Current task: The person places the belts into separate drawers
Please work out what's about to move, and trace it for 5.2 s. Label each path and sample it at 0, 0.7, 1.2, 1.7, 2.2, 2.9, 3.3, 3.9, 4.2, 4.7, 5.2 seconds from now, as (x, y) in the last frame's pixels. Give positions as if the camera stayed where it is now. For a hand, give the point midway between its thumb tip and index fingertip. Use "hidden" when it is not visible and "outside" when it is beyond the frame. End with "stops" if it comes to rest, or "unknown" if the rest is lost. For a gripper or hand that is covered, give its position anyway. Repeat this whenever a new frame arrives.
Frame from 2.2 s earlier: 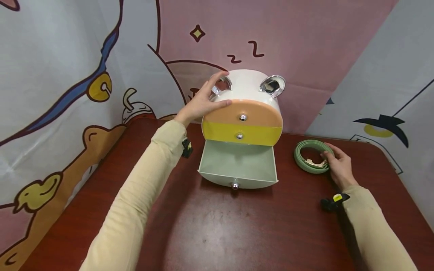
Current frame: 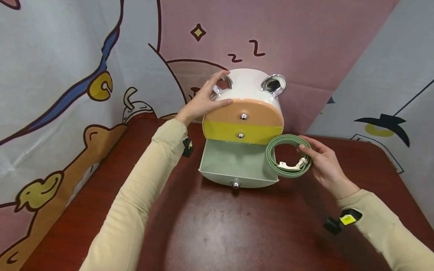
coiled green belt: (289, 156) (274, 159) (259, 161) (259, 162) (247, 163) stops
right hand: (305, 141) (289, 142) (276, 145) (272, 144) (257, 148) (253, 152) (250, 163) (243, 182) (241, 188) stops

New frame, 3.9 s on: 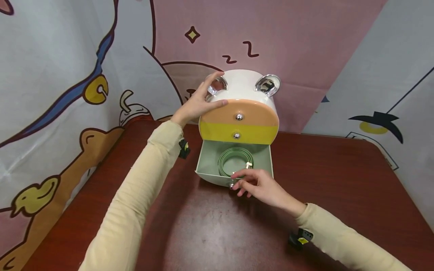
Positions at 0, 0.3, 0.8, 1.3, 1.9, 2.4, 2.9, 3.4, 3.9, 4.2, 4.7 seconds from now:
pale green drawer with silver knob: (235, 166) (235, 166) (235, 166) (235, 167) (235, 162) (235, 157) (235, 155) (236, 153) (235, 150) stops
right hand: (240, 182) (237, 188) (237, 190) (235, 187) (235, 178) (236, 170) (236, 165) (237, 161) (237, 154) (237, 151) unknown

